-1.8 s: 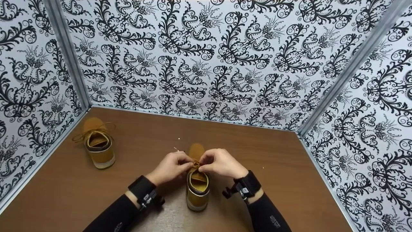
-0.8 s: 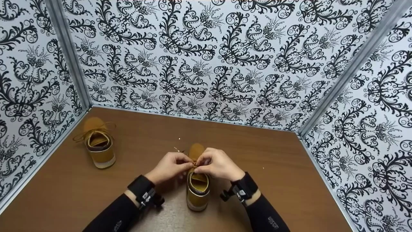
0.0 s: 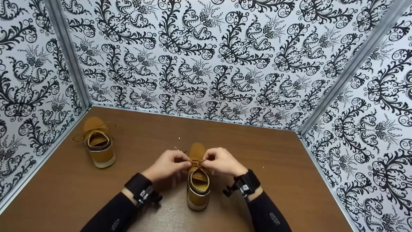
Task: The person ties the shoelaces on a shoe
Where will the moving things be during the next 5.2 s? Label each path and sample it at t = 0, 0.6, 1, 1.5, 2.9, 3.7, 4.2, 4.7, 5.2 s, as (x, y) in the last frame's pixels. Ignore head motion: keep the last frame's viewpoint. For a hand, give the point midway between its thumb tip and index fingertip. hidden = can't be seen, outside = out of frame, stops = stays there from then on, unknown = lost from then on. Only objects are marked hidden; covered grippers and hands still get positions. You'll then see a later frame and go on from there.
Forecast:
left hand: (193, 166) (189, 168) (183, 168) (182, 167) (193, 168) (194, 167) (196, 167) (194, 168) (192, 167)
right hand: (204, 166) (208, 168) (211, 168) (210, 168) (212, 172) (212, 173) (207, 168) (209, 167) (211, 165)

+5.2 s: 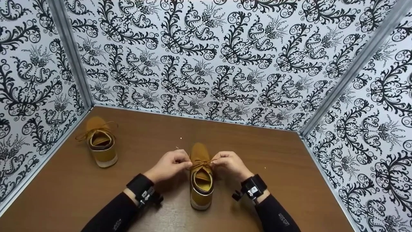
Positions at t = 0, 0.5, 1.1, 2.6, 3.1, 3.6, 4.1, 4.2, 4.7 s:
right hand: (212, 165) (211, 166) (218, 167) (216, 166) (220, 168) (221, 167) (218, 163) (219, 164) (225, 167)

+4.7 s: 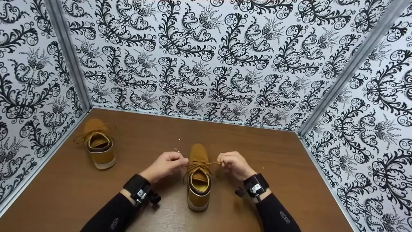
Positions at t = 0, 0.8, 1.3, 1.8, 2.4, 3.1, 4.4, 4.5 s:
left hand: (187, 166) (184, 166) (181, 167) (179, 168) (179, 167) (178, 167) (193, 177) (192, 177)
right hand: (224, 167) (223, 168) (226, 169) (227, 169) (227, 167) (225, 169) (206, 178) (204, 177)

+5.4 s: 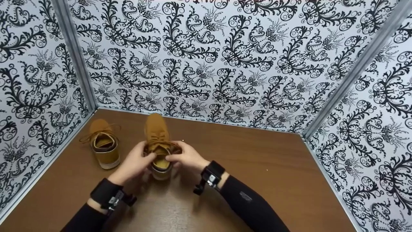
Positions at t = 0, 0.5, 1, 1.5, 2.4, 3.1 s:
tan lace-up shoe: (158, 148) (142, 137) (137, 138) (137, 135) (136, 134) (133, 137)
tan shoelace: (159, 144) (142, 136) (137, 135) (138, 131) (136, 128) (133, 128)
left hand: (154, 150) (134, 142) (128, 141) stops
right hand: (168, 152) (154, 150) (147, 149) (146, 148) (144, 143) (150, 149)

